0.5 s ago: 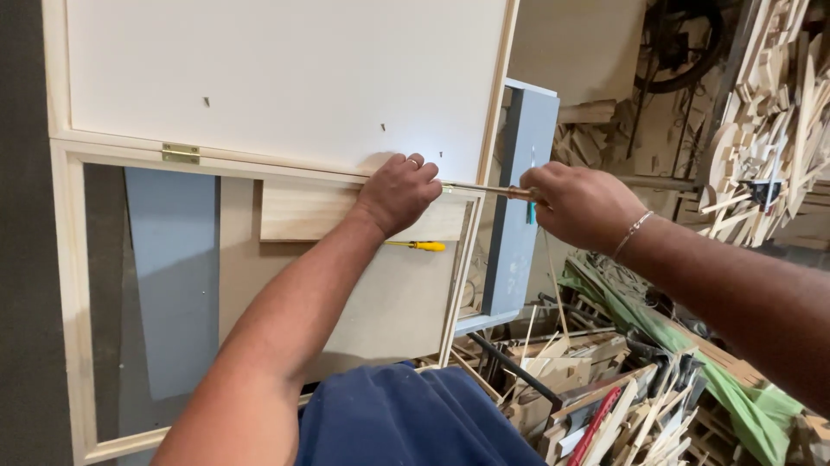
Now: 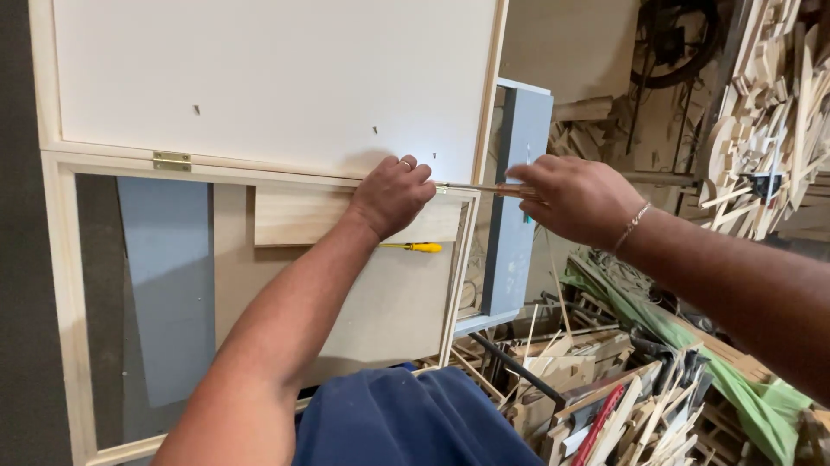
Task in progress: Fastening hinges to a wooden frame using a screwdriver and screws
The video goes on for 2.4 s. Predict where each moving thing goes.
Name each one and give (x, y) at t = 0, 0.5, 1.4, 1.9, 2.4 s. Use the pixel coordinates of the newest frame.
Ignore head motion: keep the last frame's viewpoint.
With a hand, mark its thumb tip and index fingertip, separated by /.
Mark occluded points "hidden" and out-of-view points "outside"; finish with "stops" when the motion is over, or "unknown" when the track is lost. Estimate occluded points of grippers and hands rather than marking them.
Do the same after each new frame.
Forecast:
right hand: (522, 205)/(512, 175) (509, 195)/(506, 191) (531, 205)/(517, 201) (527, 198)/(519, 192) (532, 202)/(512, 194)

